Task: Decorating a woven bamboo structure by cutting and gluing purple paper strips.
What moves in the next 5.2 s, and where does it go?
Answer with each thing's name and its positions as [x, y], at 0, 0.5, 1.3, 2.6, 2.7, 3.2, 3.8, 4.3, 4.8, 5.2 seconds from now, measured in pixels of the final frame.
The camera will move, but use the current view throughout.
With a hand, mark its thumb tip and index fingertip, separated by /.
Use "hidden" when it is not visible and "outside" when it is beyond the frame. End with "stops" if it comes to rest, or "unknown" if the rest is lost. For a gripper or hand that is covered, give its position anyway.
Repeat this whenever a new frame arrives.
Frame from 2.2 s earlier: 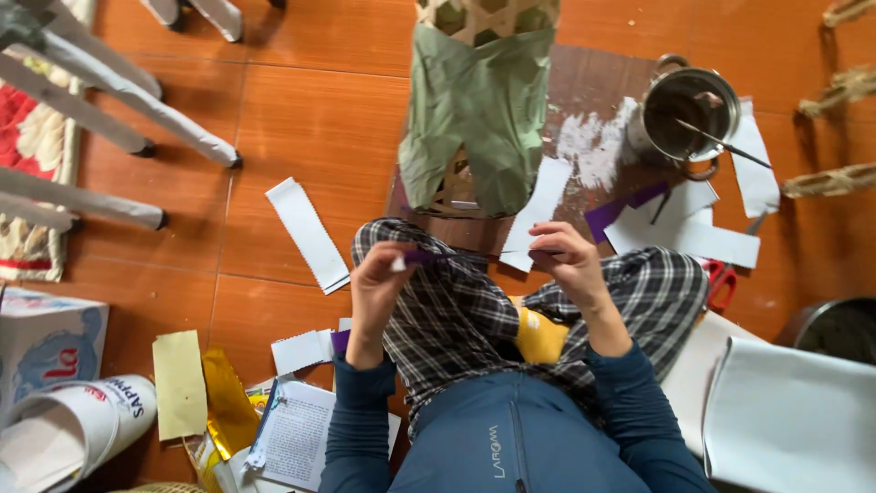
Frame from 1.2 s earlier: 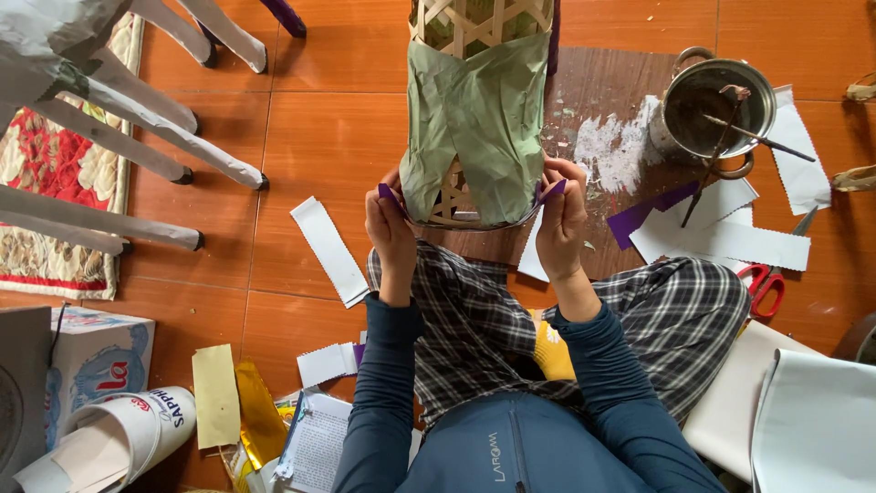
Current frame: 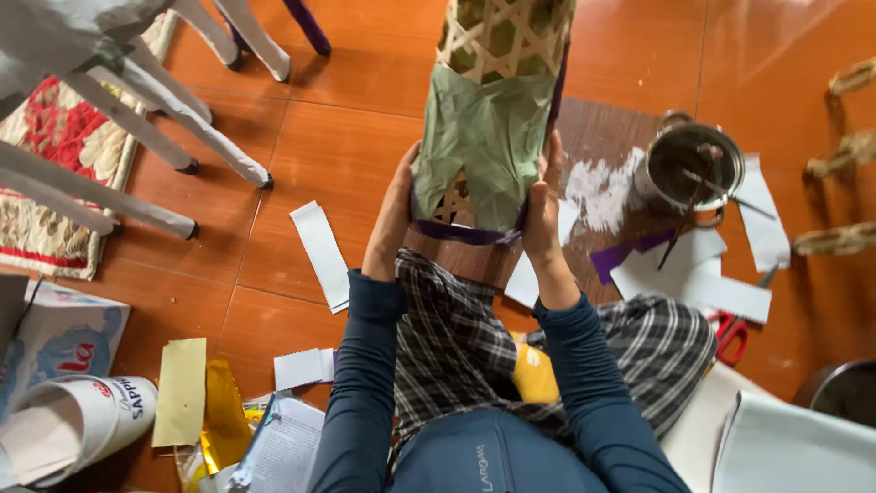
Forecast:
purple paper strip with white back: [463, 234] [450, 250] [447, 225] stops
purple paper strip with white back: [527, 274] [527, 274] [527, 274] [527, 274] [527, 274] [540, 244] [538, 250] [538, 239] stops
wooden glue stick: [688, 208] hidden hidden [706, 191] [693, 202] [665, 214] [555, 248] [539, 293] [539, 304] [565, 226]
left hand: [410, 169]/[423, 141] [400, 179]/[409, 160] [464, 298]/[465, 292] [526, 288]/[511, 268] [524, 286]/[511, 270] [526, 284]/[522, 262] [522, 290]/[522, 267] [520, 271]/[521, 265] [516, 261]/[518, 263] [519, 260]/[514, 262]
right hand: [537, 186]/[553, 130] [514, 168]/[524, 115] [557, 273]/[556, 276] [664, 240]/[677, 231] [667, 239]/[680, 225] [656, 259]/[656, 240] [572, 293]/[565, 266] [553, 350]/[552, 320] [554, 354]/[549, 337] [566, 265]/[567, 253]

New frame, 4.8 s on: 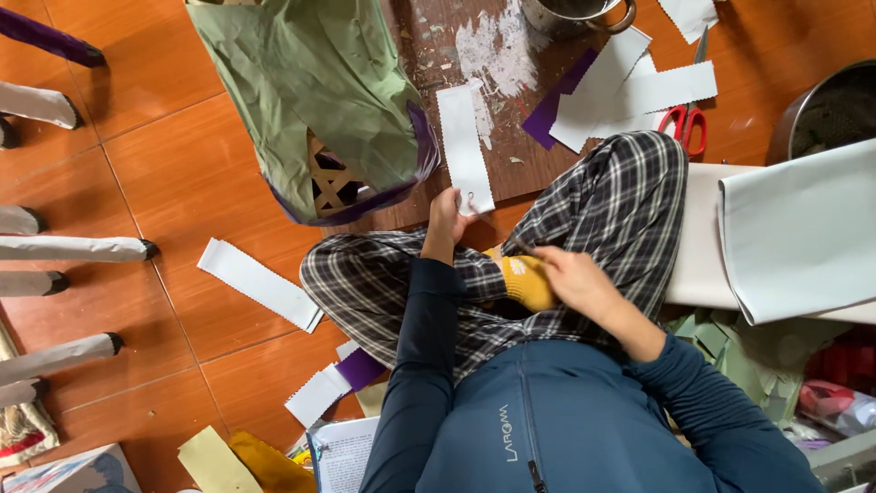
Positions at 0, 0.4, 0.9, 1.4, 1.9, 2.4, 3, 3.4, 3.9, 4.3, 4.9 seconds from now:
purple paper strip with white back: [465, 149] [464, 150] [468, 157] [469, 168] [451, 175] stops
wooden glue stick: [504, 230] [488, 132] [499, 124] [487, 143] [493, 273] [464, 337] [453, 348] [454, 346] [500, 251] [581, 196] [585, 34]
left hand: [459, 185]/[461, 185] [461, 185]/[457, 187] [469, 186]/[459, 187] [469, 216]/[459, 208] [435, 244]/[431, 242] [411, 293]/[399, 291] [369, 303]/[369, 303] [380, 296]/[380, 297] [433, 253]/[413, 243] [473, 216]/[437, 201] [463, 215]/[456, 218]
right hand: [542, 267]/[529, 252] [508, 169]/[502, 154] [510, 163]/[506, 146] [509, 176]/[501, 159] [532, 256]/[528, 245] [521, 285]/[517, 276] [517, 287]/[512, 281] [519, 286]/[513, 280] [549, 243]/[539, 234] [586, 213]/[583, 195] [610, 52]/[616, 58]

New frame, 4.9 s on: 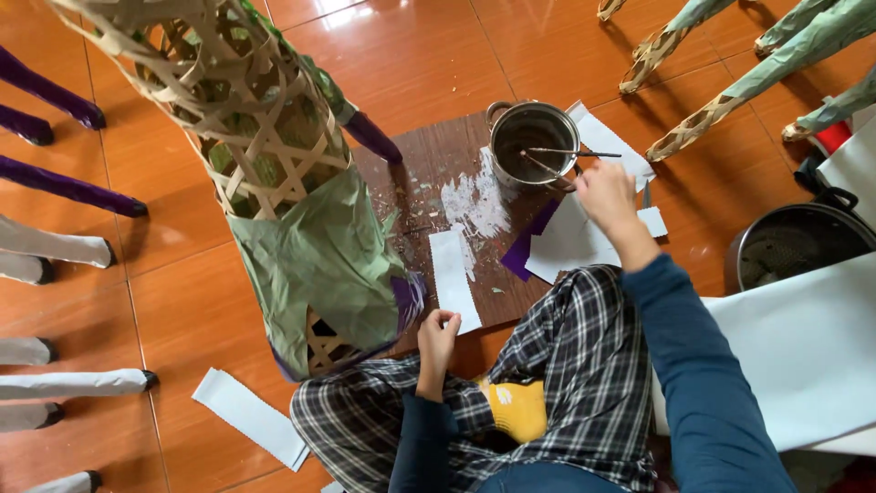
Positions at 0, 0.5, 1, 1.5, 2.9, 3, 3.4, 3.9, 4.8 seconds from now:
purple paper strip with white back: [453, 279] [449, 280] [462, 301] [417, 366] [355, 313] [356, 311] [355, 311] [337, 322] [313, 340]
left hand: [461, 316]/[455, 320] [451, 337]/[456, 306] [465, 330]/[466, 329] [393, 385]/[389, 384] [267, 316]/[291, 314] [270, 311]/[291, 315] [276, 305]/[283, 273] [279, 342]/[262, 293] [235, 394]/[218, 388]
right hand: [578, 180]/[584, 184] [609, 161]/[591, 150] [580, 181]/[580, 148] [478, 343]/[464, 339] [413, 258]/[416, 271] [413, 254]/[414, 266] [409, 251]/[390, 214] [400, 310]/[389, 245] [466, 291]/[464, 241]

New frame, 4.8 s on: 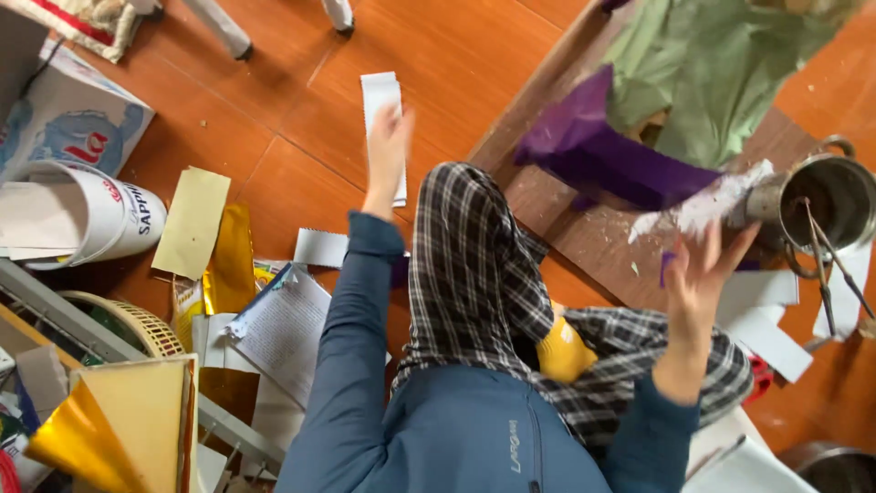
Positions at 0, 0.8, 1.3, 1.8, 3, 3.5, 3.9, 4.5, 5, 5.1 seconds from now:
long purple and white paper strip: [382, 116] [385, 143] [384, 141] [460, 246] [434, 222] [421, 234] [418, 223] [425, 218] stops
left hand: [417, 123]/[408, 103] [394, 193]/[394, 194] [390, 173]/[392, 163] [462, 299]/[470, 288] [402, 184]/[433, 161] [354, 177]/[341, 155] [368, 178]/[377, 159] [379, 172]/[376, 154] stops
right hand: [664, 263]/[732, 231] [599, 300]/[607, 281] [594, 299]/[596, 280] [486, 283]/[490, 248] [568, 302]/[566, 296] [591, 336]/[583, 333] [526, 275]/[527, 269] [483, 253]/[488, 241] [481, 245]/[486, 238] [481, 243]/[485, 238]

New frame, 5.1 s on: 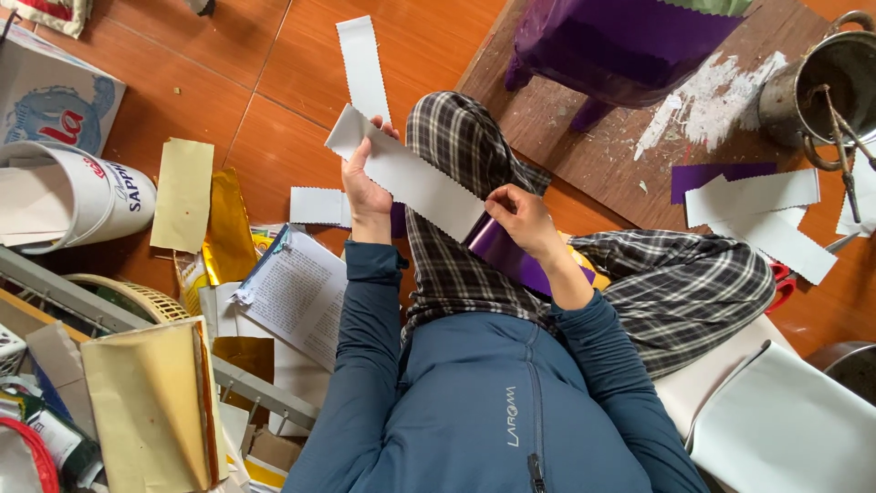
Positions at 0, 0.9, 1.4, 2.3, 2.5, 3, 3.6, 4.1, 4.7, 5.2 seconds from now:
red-handled scissors: [784, 282] [784, 282] [784, 282] [784, 282] [784, 282] [802, 279] [773, 408] [652, 412] [641, 396] [634, 397]
long purple and white paper strip: [422, 183] [463, 202] [495, 247] [574, 282] [620, 302] [630, 302] [631, 302] [630, 314] [621, 315] [614, 314]
left hand: [368, 139]/[359, 120] [460, 188]/[450, 144] [528, 243]/[532, 234] [590, 271]/[587, 266] [643, 289]/[635, 290] [661, 291]/[657, 292] [674, 288]/[666, 284] [674, 307]/[664, 300] [668, 315]/[659, 307] [661, 317]/[653, 310]
right hand: [483, 206]/[488, 200] [502, 217]/[504, 218] [538, 244]/[537, 239] [775, 321]/[780, 288] [854, 330]/[864, 311] [803, 297]/[833, 295] [775, 412]/[775, 393] [659, 422]/[650, 416] [643, 398]/[647, 392] [635, 399]/[641, 399]

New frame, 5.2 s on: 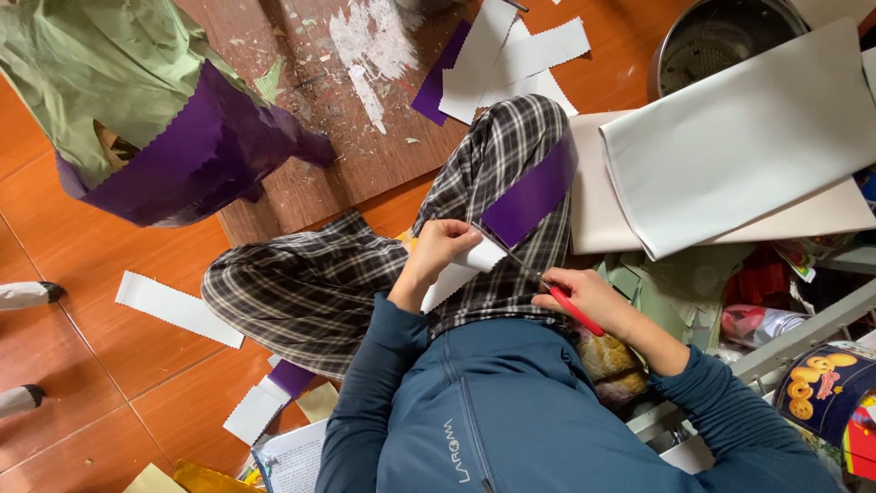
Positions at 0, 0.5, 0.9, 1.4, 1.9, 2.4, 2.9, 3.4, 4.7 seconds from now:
red-handled scissors: [550, 288] [482, 246] [440, 310] [472, 297] [465, 305] [470, 305] [468, 289] [620, 219] hidden
long purple and white paper strip: [460, 270] [448, 277] [409, 256] [374, 278] [375, 281] [359, 276] [391, 277] [372, 279] [403, 135]
left hand: [483, 236]/[479, 233] [458, 262]/[458, 251] [365, 256]/[401, 247] [355, 253]/[335, 209] [352, 252]/[346, 212] [365, 267]/[364, 235] [400, 267]/[405, 239] [367, 246]/[362, 215] [376, 166]/[371, 158]
right hand: [534, 306]/[543, 295] [477, 275]/[470, 236] [447, 306]/[432, 301] [477, 326]/[446, 303] [486, 333]/[445, 301] [498, 317]/[454, 306] [485, 279]/[457, 289] [600, 225]/[622, 231] outside

